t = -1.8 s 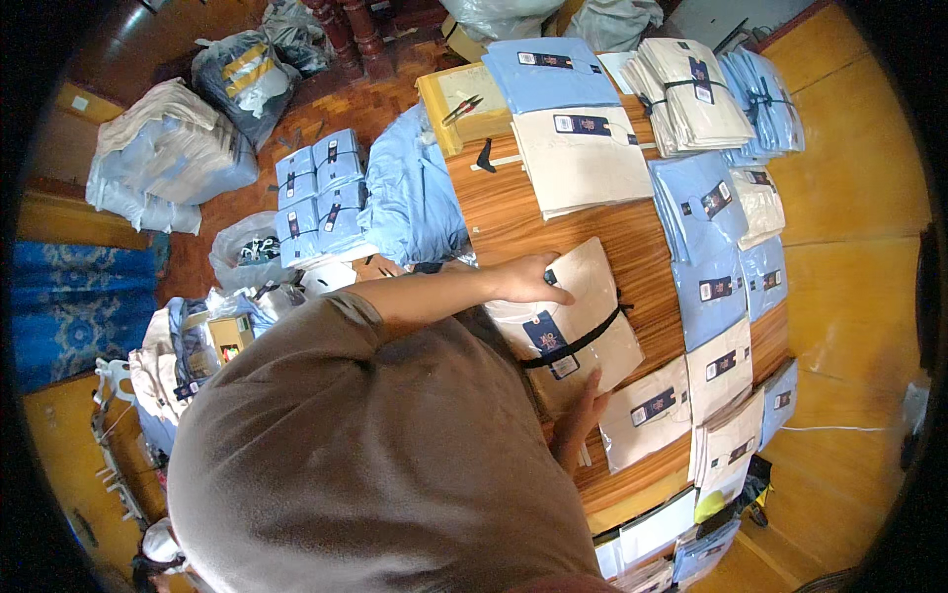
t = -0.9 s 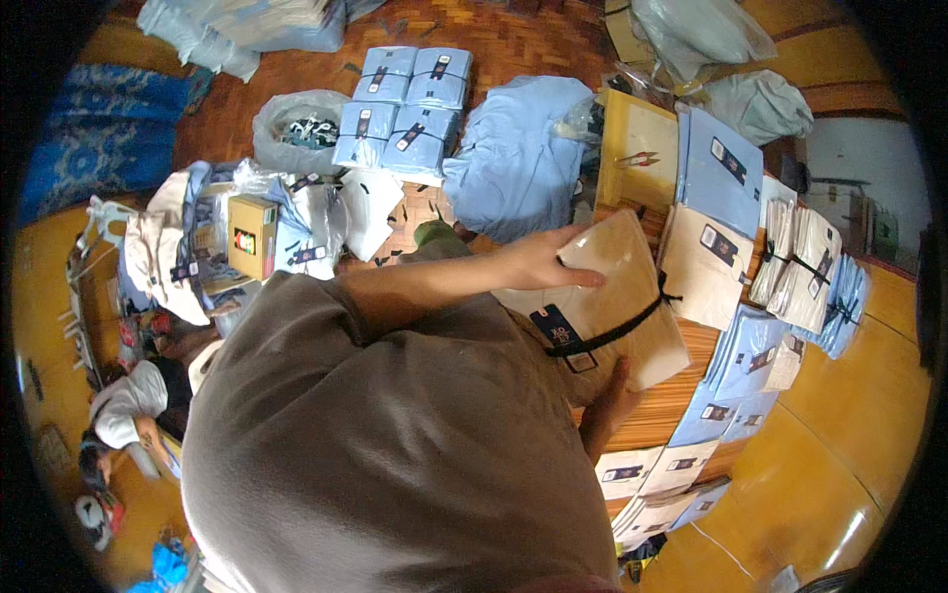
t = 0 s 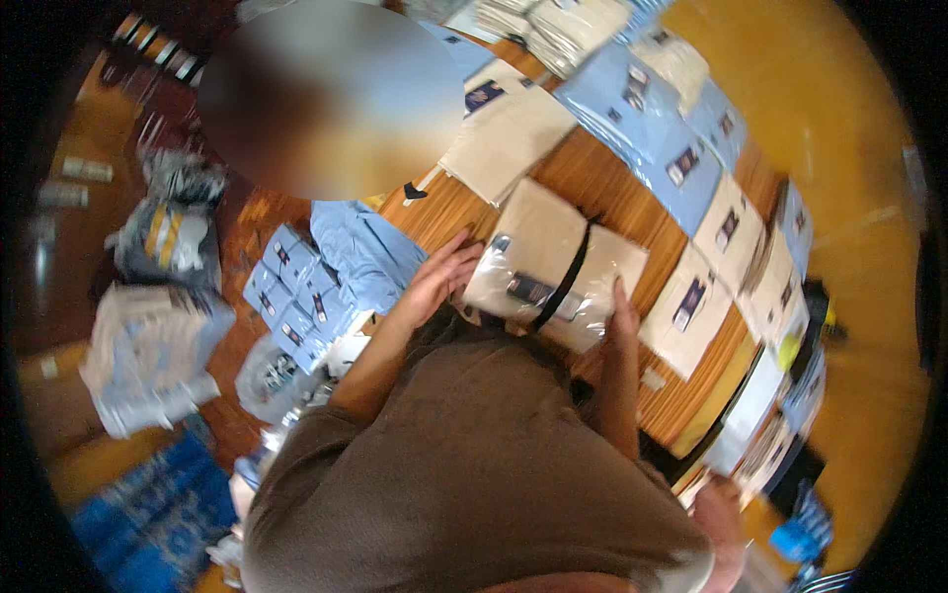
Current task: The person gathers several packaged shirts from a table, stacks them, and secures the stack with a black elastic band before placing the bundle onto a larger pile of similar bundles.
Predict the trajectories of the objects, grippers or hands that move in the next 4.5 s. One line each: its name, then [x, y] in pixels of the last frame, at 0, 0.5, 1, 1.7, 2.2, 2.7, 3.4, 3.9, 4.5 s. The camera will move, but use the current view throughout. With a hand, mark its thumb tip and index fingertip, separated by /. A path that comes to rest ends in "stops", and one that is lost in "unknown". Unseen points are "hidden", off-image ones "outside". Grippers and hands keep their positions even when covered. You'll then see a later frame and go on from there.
tied bundle of cream shirts: [555, 270] [550, 267] [525, 221] outside outside outside outside stops
packaged cream shirt: [674, 62] [674, 62] [674, 62] [674, 62] [674, 62] [669, 66] [670, 62] [756, 74] [573, 269]
left hand: [452, 261]/[464, 233] [503, 241]/[496, 229] [491, 170]/[487, 135] outside outside outside [525, 72]/[467, 15] [492, 174]/[497, 132] [549, 238]/[554, 238]
right hand: [614, 279]/[595, 278] [619, 312]/[626, 320] [608, 246]/[587, 239] outside/[606, 28] [604, 3]/[625, 21] [678, 91]/[695, 114] [698, 71]/[708, 83] [766, 101]/[778, 113] [565, 320]/[563, 319]

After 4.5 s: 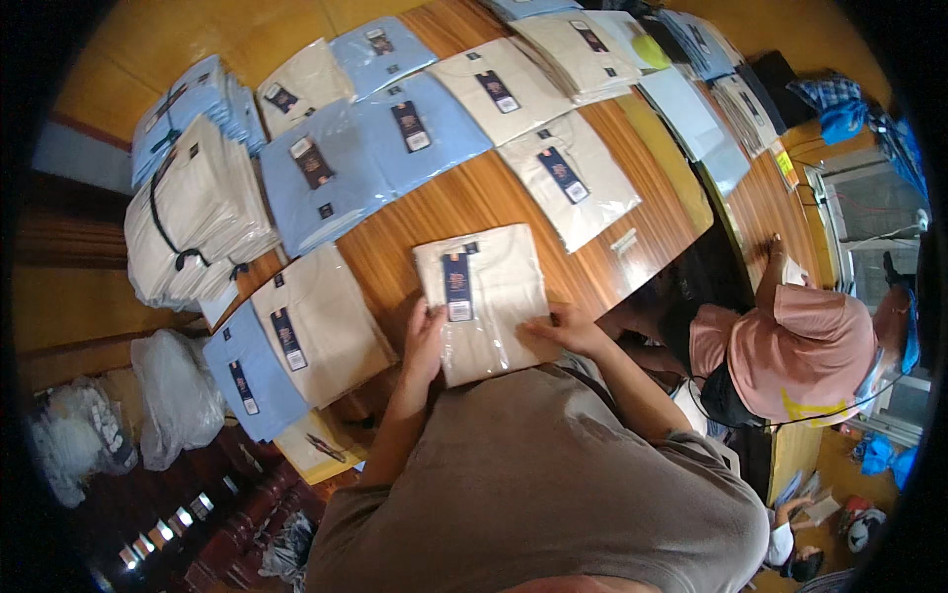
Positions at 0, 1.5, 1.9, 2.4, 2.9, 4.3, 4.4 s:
packaged cream shirt: [483, 301] [556, 170] [556, 170] [556, 170] [556, 170] hidden hidden
packaged cream shirt: [304, 89] [304, 89] [309, 97] [326, 66] [358, 15] [579, 171] [575, 171]
left hand: [444, 307]/[446, 298] [475, 269]/[461, 242] [488, 271]/[473, 244] [481, 261]/[467, 241] [484, 261]/[470, 240] [572, 215]/[529, 181] [586, 228]/[533, 185]
right hand: [529, 324]/[528, 318] [467, 64]/[461, 63] [331, 81]/[348, 82] [342, 40]/[353, 37] outside [615, 157]/[621, 147] [610, 161]/[615, 150]

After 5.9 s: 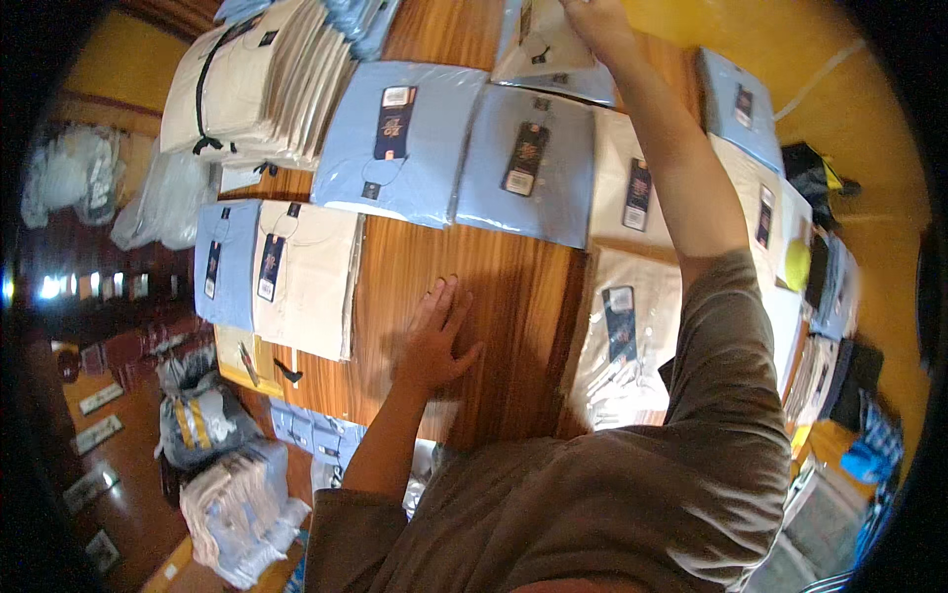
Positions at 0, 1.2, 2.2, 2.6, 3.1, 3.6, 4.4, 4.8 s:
packaged cream shirt: [541, 42] [635, 309] [643, 334] stops
left hand: [479, 343]/[470, 292] [573, 285]/[563, 250] [572, 348]/[558, 295] [501, 309]/[504, 257] [493, 315]/[496, 263] [503, 308]/[508, 261] [516, 307]/[515, 262] [521, 306]/[517, 262]
right hand: outside [658, 319]/[666, 313] [688, 344]/[691, 327] [700, 352]/[719, 332] [699, 356]/[717, 335] [766, 319]/[771, 310] [765, 102]/[759, 102] [778, 92]/[769, 83]

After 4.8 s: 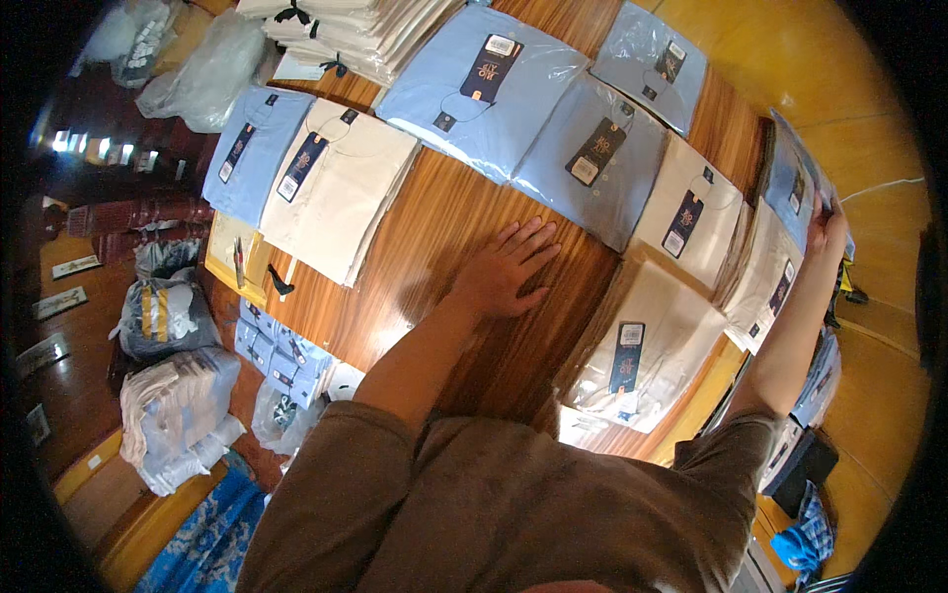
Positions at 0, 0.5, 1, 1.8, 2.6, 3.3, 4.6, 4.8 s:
packaged light blue shirt: [800, 181] [734, 292] [438, 231] [486, 107] [512, 93] [491, 306] [502, 297] [523, 299]
stack of packaged light blue shirts: [481, 89] [481, 89] [481, 89] hidden [505, 97] [492, 304] [500, 300] [515, 298]
left hand: [543, 288]/[555, 245] [552, 281]/[571, 260] [372, 210]/[414, 198] [383, 107]/[396, 86] [445, 81]/[446, 88] [410, 314]/[420, 275] [390, 297]/[390, 265] [216, 251]/[223, 242]
right hand: [833, 192]/[828, 180] [770, 370]/[776, 345] [563, 409]/[525, 300] [538, 130]/[550, 124] [541, 99]/[563, 136] [510, 341]/[554, 334] [540, 333]/[566, 310] [560, 333]/[603, 322]

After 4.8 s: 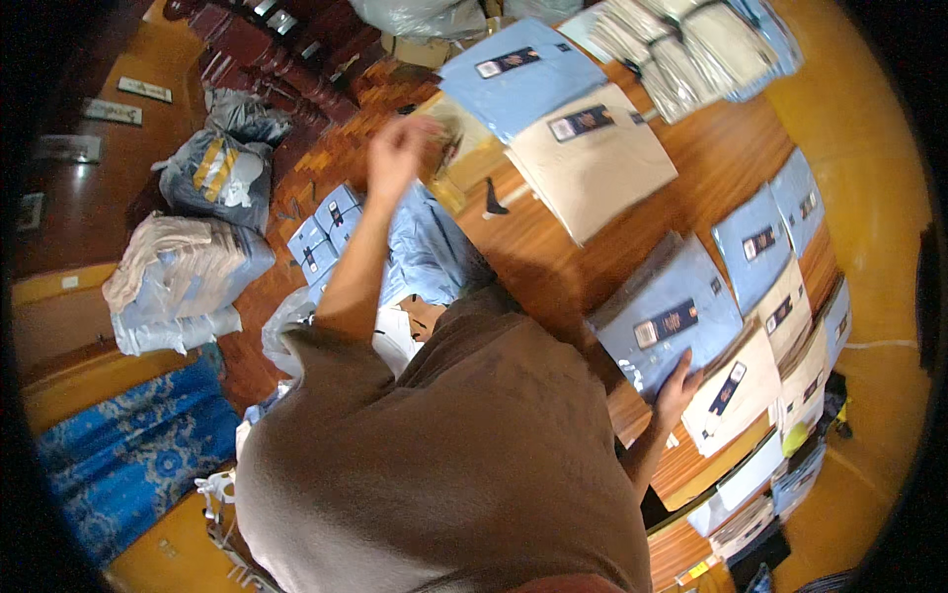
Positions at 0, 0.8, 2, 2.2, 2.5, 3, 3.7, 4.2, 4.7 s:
packaged light blue shirt: [670, 319] [678, 341] [656, 309] [658, 316] [594, 374] [589, 390] [611, 382] [632, 328] [661, 342]
stack of packaged light blue shirts: [664, 316] [670, 331] [654, 307] [658, 313] [619, 351] [622, 367] [638, 362] [632, 328] [661, 342]
black elastic band: hidden [412, 112] [657, 281] [654, 306] [650, 295] [638, 270] [624, 450] [648, 401] [665, 394]
left hand: [423, 130]/[433, 127] [398, 96]/[402, 94] [663, 267]/[626, 250] [657, 294]/[649, 275] [566, 341]/[604, 301] [557, 350]/[602, 326] [576, 362]/[612, 330] [617, 293]/[605, 267] [571, 218]/[572, 216]
right hand: [689, 354]/[705, 359] [696, 393]/[718, 401] [680, 328]/[689, 347] [665, 338]/[687, 355] [604, 411]/[655, 397] [720, 292]/[734, 282] [628, 412]/[647, 386] [656, 354]/[657, 354] [666, 414]/[661, 419]

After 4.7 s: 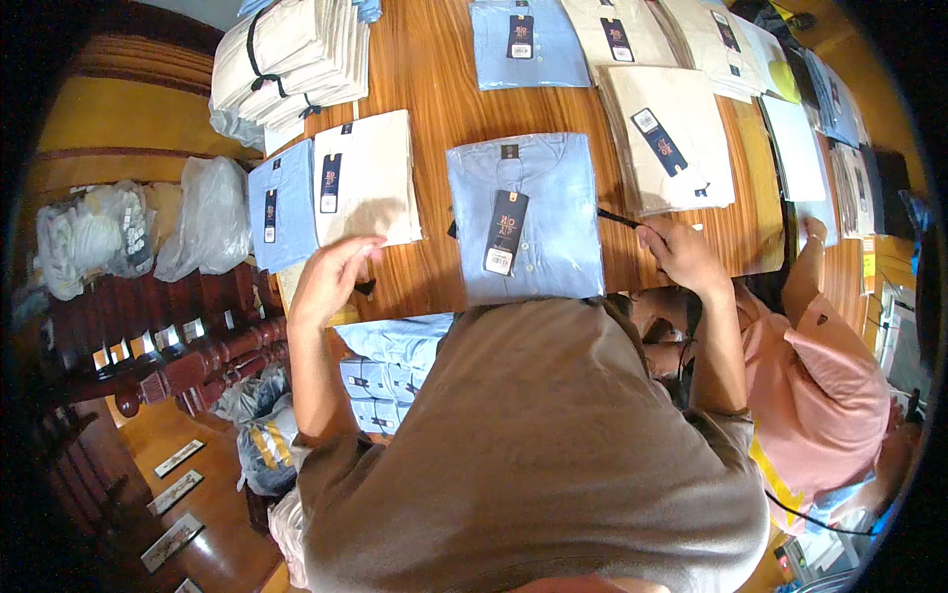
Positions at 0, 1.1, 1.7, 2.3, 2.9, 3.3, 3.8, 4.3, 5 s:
packaged light blue shirt: [526, 219] [526, 219] [526, 219] [526, 219] [530, 211] [541, 199] [482, 193] [473, 225] [483, 210]
stack of packaged light blue shirts: [526, 219] [526, 219] [526, 219] [526, 219] [530, 211] [557, 198] [518, 207] [501, 215] [512, 207]
black elastic band: [619, 219] [595, 217] [545, 202] [549, 209] [551, 201] [582, 224] [543, 218] [514, 215] [505, 208]
left hand: [374, 248]/[378, 243] [508, 204]/[529, 200] [549, 209]/[564, 209] [554, 209]/[561, 201] [535, 206]/[533, 205] [583, 228]/[581, 221] [537, 209]/[532, 200] [511, 209]/[509, 202] [512, 199]/[511, 191]
right hand: [639, 231]/[648, 236] [596, 228]/[611, 230] [544, 222]/[566, 211] [577, 211]/[585, 207] [582, 206]/[596, 193] [595, 237]/[615, 219] [543, 323]/[552, 242] [528, 170]/[546, 98] [520, 231]/[540, 208]

